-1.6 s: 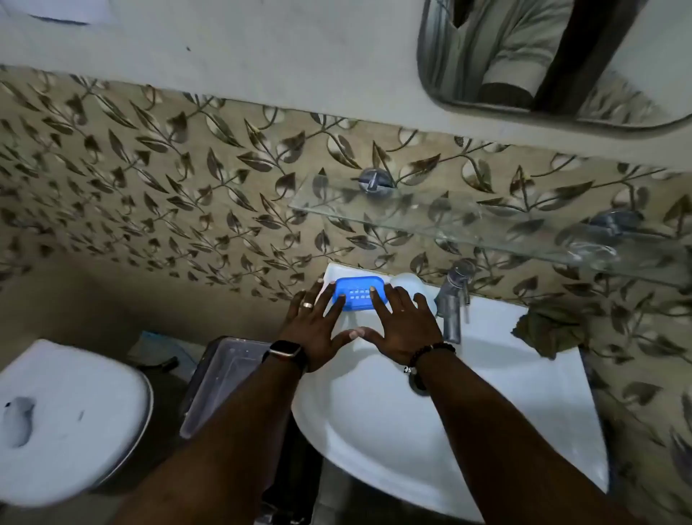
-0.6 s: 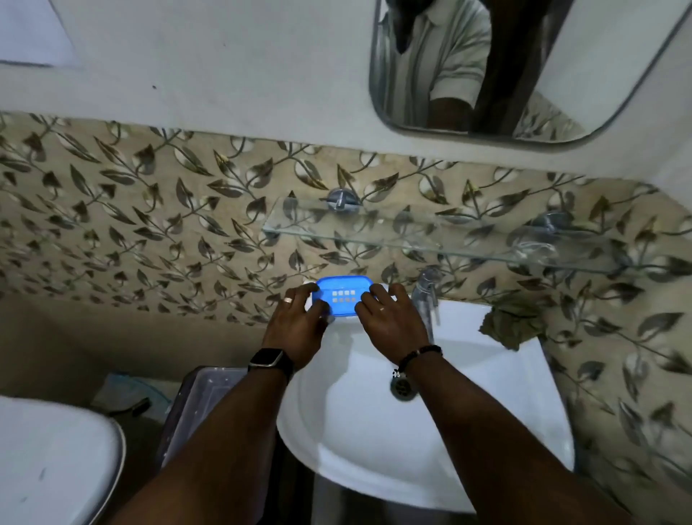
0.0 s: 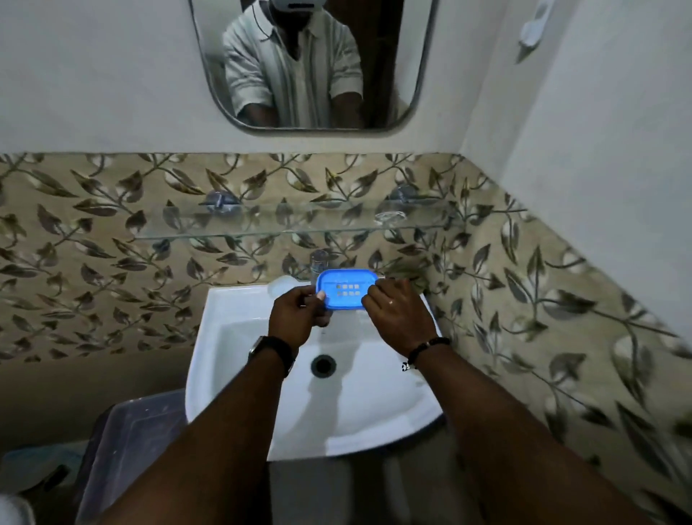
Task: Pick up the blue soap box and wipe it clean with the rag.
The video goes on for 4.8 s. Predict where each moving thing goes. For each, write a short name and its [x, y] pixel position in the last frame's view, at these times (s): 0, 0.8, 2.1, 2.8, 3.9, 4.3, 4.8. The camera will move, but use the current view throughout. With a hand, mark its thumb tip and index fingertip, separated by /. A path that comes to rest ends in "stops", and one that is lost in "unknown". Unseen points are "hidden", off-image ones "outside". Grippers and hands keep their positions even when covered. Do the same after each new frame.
blue slotted soap box: [348, 289] [342, 306] [325, 295] [294, 273] [300, 276] [313, 276] [298, 281]
olive green rag: [409, 276] [397, 289] [342, 284] [296, 296] [322, 265] [304, 325] [305, 270]
left hand: [321, 295]/[321, 297] [318, 316]/[318, 312] [306, 302]/[306, 299] [273, 291]/[276, 282] [272, 284]/[271, 279] [283, 294]/[284, 289] [287, 287]/[289, 281]
right hand: [380, 294]/[376, 306] [409, 290]/[408, 276] [355, 292]/[356, 281] [291, 290]/[281, 283] [335, 260]/[331, 258] [302, 291]/[304, 301] [308, 277]/[310, 278]

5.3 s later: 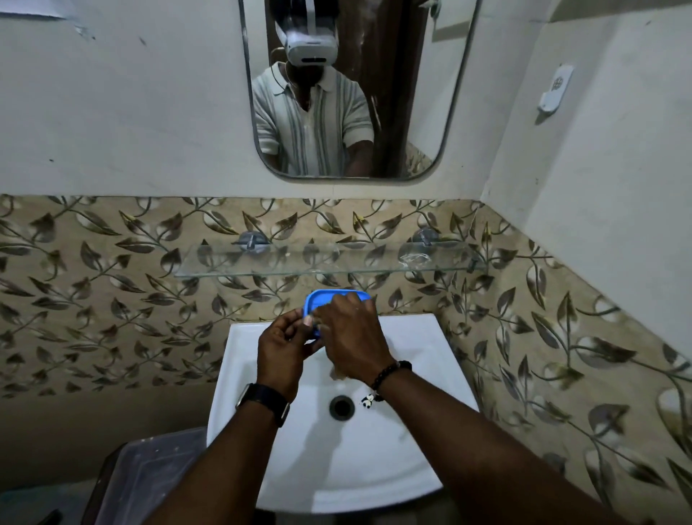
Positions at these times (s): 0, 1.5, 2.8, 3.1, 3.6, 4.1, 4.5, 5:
blue slotted soap box: [333, 302] [321, 311] [336, 283] [352, 277] [347, 323] [369, 308] [353, 306] [335, 334]
olive green rag: [323, 328] [356, 313] [360, 311] [374, 304] [368, 296] [349, 312] [341, 319] [348, 315]
left hand: [309, 321]/[310, 314] [311, 306]/[314, 302] [305, 301]/[311, 302] [326, 304]/[336, 306] [319, 309]/[321, 317] [323, 324]/[332, 326] [317, 317]/[327, 320] [320, 325]/[329, 330]
right hand: [324, 327]/[319, 324] [356, 317]/[345, 305] [369, 288]/[371, 290] [366, 284]/[372, 276] [368, 298]/[356, 288] [350, 342]/[329, 314] [349, 340]/[331, 326] [355, 336]/[336, 318]

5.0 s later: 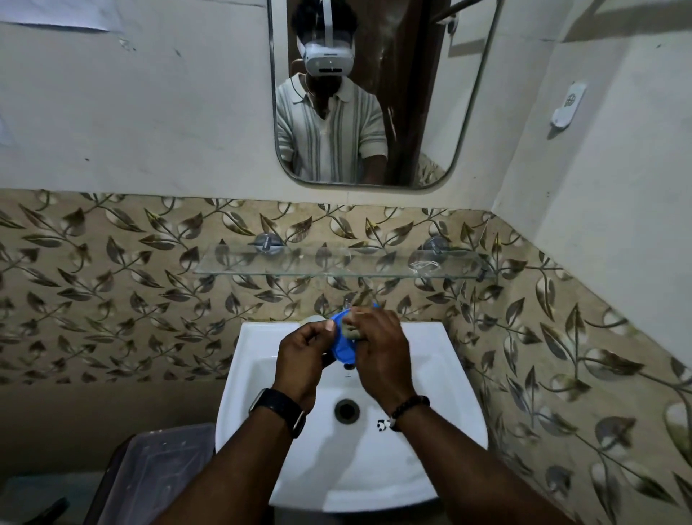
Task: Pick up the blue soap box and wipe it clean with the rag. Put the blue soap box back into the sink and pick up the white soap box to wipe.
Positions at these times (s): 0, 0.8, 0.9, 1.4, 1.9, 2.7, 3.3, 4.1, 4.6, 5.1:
blue slotted soap box: [345, 334] [355, 316] [360, 323] [338, 333] [300, 356] [272, 337] stops
olive green rag: [358, 316] [396, 347] [392, 356] [370, 366] [335, 397] [285, 376] [286, 380] [300, 373] [320, 367] [383, 352]
left hand: [331, 325]/[339, 331] [330, 326]/[331, 320] [335, 335]/[336, 325] [307, 337]/[307, 332] [271, 356]/[270, 352] [262, 348]/[246, 343] [264, 360]/[251, 343] [286, 350]/[286, 350] [309, 351]/[306, 368] [380, 345]/[377, 345]
right hand: [364, 337]/[347, 319] [406, 303]/[390, 306] [392, 298]/[374, 311] [366, 319]/[363, 312] [323, 358]/[328, 368] [282, 341]/[285, 349] [276, 346]/[291, 342] [296, 348]/[302, 337] [323, 347]/[328, 338] [404, 355]/[392, 357]

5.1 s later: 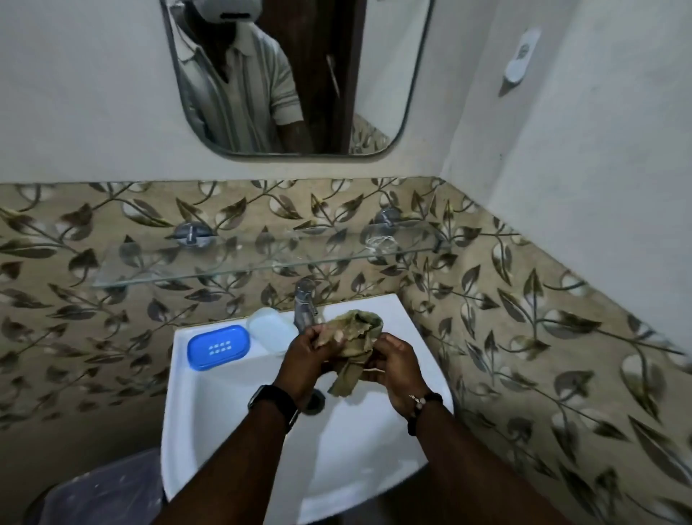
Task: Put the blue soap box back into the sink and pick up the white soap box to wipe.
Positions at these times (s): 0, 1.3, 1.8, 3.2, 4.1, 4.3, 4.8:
white soap box: [272, 330] [272, 330] [272, 330] [272, 330] [275, 374] [274, 393] [292, 393]
olive green rag: [350, 344] [375, 307] hidden [375, 317] stops
left hand: [347, 338]/[342, 336] [379, 339]/[380, 310] [367, 308]/[366, 284] [264, 375]/[265, 357] [255, 418]/[259, 393] [256, 409]/[253, 380] [271, 385]/[272, 365]
right hand: [371, 342]/[359, 346] [378, 340]/[381, 313] [372, 308]/[376, 292] [287, 360]/[288, 369] [296, 407]/[285, 413] [289, 418]/[287, 426] [310, 405]/[307, 409]

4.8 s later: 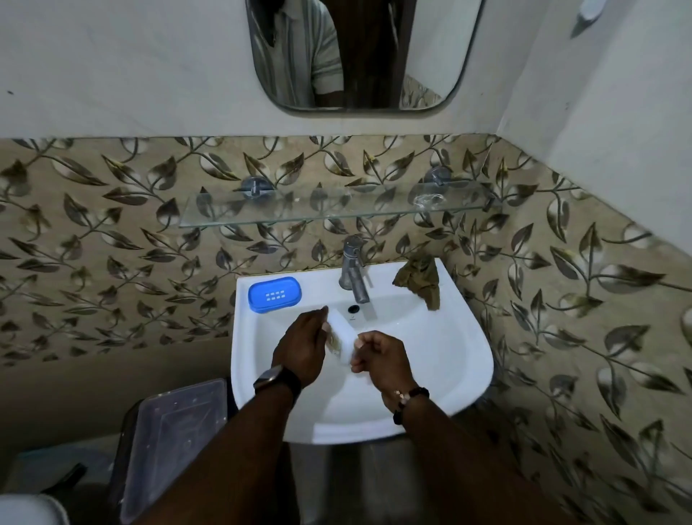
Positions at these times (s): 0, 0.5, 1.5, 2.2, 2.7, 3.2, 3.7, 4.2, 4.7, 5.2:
white soap box: [341, 334] [350, 326] [354, 313] [359, 300] [351, 300] [359, 291] [331, 298] [322, 293] [324, 292] [322, 304]
olive green rag: [418, 279] [418, 279] [418, 279] [410, 274] [409, 279] [389, 260] [339, 286] [336, 286] [329, 296] [338, 311]
left hand: [323, 324]/[324, 309] [329, 307]/[332, 298] [324, 308]/[329, 311] [334, 299]/[341, 294] [326, 299]/[334, 295] [335, 292]/[338, 288] [313, 304]/[319, 297] [302, 296]/[307, 292] [306, 292]/[315, 291] [296, 293]/[303, 281]
right hand: [358, 344]/[355, 347] [375, 330]/[369, 326] [391, 337]/[375, 331] [421, 278]/[410, 277] [410, 279]/[410, 280] [399, 257]/[395, 251] [350, 293]/[338, 286] [350, 289]/[344, 289] [337, 309]/[335, 310] [348, 323]/[335, 309]

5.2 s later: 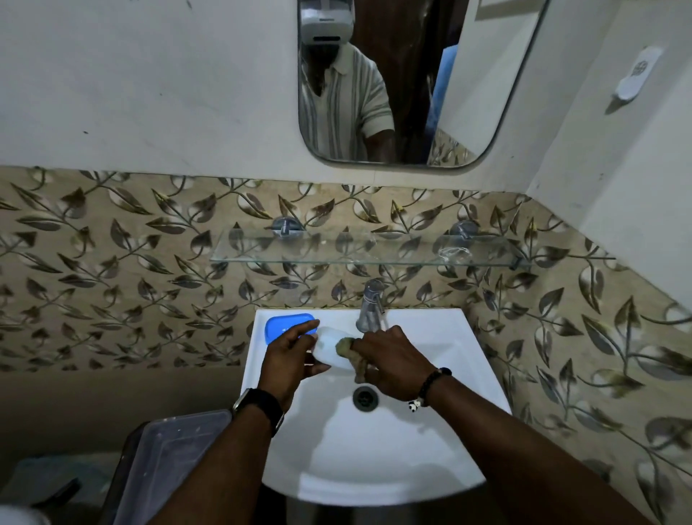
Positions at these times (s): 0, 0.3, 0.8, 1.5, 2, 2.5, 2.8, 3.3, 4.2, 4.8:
white soap box: [337, 347] [343, 346] [352, 332] [364, 312] [370, 338] [370, 319] [352, 316] [375, 328] [359, 310] [357, 317]
olive green rag: [353, 356] [362, 333] [352, 339] [400, 327] [388, 310] [397, 320] [371, 327] [410, 355] [421, 347] [445, 319]
left hand: [313, 335]/[320, 324] [323, 332]/[318, 343] [339, 332]/[342, 337] [330, 316]/[342, 316] [343, 304]/[351, 310] [352, 318]/[358, 322] [348, 318]/[357, 311] [353, 349]/[359, 341] [340, 322]/[330, 302] [337, 328]/[329, 310]
right hand: [362, 372]/[350, 356] [369, 354]/[372, 349] [361, 355]/[358, 337] [402, 303]/[404, 312] [375, 321]/[391, 317] [402, 325]/[399, 299] [379, 339]/[370, 310] [406, 310]/[403, 315] [426, 321]/[427, 324] [437, 346]/[435, 324]

